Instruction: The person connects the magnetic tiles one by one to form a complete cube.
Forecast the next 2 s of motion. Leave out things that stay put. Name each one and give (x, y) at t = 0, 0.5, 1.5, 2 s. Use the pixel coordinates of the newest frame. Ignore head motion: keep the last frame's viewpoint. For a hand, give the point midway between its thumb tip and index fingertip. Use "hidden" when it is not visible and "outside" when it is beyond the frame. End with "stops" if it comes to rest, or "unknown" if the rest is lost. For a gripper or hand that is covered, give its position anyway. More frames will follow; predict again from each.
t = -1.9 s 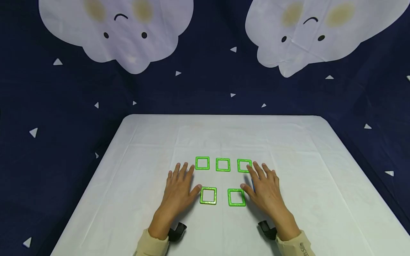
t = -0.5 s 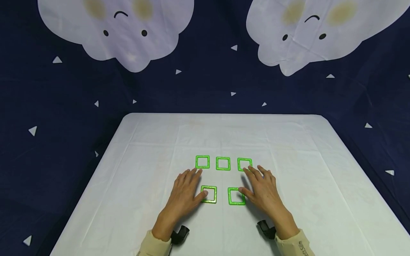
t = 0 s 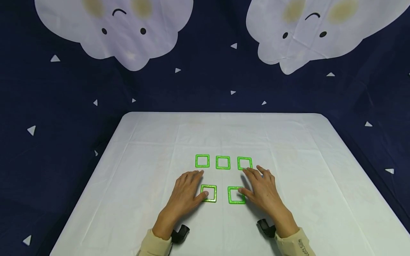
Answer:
left hand: (206, 183) (208, 188) (207, 193) (206, 193)
right hand: (242, 181) (241, 185) (241, 192) (242, 193)

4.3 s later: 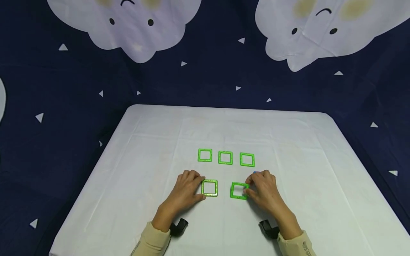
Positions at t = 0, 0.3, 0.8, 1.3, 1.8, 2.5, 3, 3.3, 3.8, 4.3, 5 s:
green square magnetic tile: (209, 188) (209, 188) (209, 189) (210, 189) (213, 189) (220, 189) (223, 190) stops
green square magnetic tile: (240, 191) (240, 192) (240, 195) (241, 193) (243, 186) (242, 179) (240, 175) (237, 174) (231, 174) (227, 177) (226, 179)
left hand: (206, 188) (205, 188) (205, 189) (205, 189) (210, 189) (216, 189) stops
right hand: (247, 188) (248, 190) (248, 195) (247, 195) (250, 188) (248, 180) (245, 177) (243, 177) (237, 177) (233, 178) (232, 180)

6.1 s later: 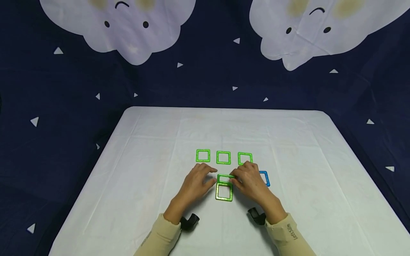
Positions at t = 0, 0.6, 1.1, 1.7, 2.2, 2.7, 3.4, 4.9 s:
green square magnetic tile: (226, 179) (225, 180) (225, 180) (226, 180) (225, 179) (224, 180) (222, 181) (217, 185)
left hand: (217, 176) (221, 175) (223, 177) (223, 178) (223, 179) (222, 180) (220, 181) (215, 187)
right hand: (231, 180) (231, 180) (231, 180) (238, 175) (252, 161) (253, 156) (252, 155) (249, 157)

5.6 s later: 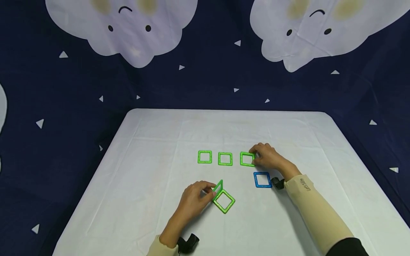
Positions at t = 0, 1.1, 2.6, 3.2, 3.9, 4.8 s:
green square magnetic tile: (248, 159) (248, 158) (249, 161) (250, 161) (246, 170) (238, 183)
right hand: (252, 158) (254, 157) (254, 161) (255, 163) (251, 173) (243, 185)

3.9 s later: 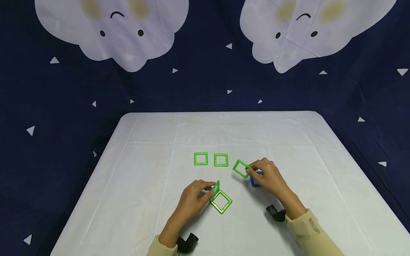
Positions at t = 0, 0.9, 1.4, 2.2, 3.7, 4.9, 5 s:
green square magnetic tile: (242, 169) (235, 182) (232, 188) (229, 190) (226, 190) (223, 184) (223, 184)
right hand: (247, 172) (239, 185) (237, 190) (233, 192) (230, 191) (229, 182) (228, 181)

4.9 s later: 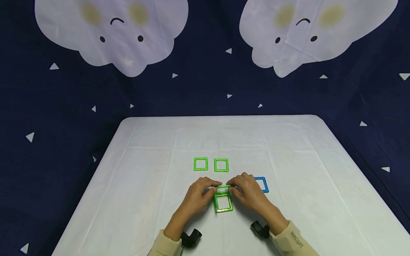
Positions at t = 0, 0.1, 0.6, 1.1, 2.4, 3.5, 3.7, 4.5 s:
green square magnetic tile: (223, 190) (223, 190) (220, 189) (219, 188) (215, 189) stops
right hand: (229, 188) (228, 187) (227, 184) (232, 169) (228, 160) stops

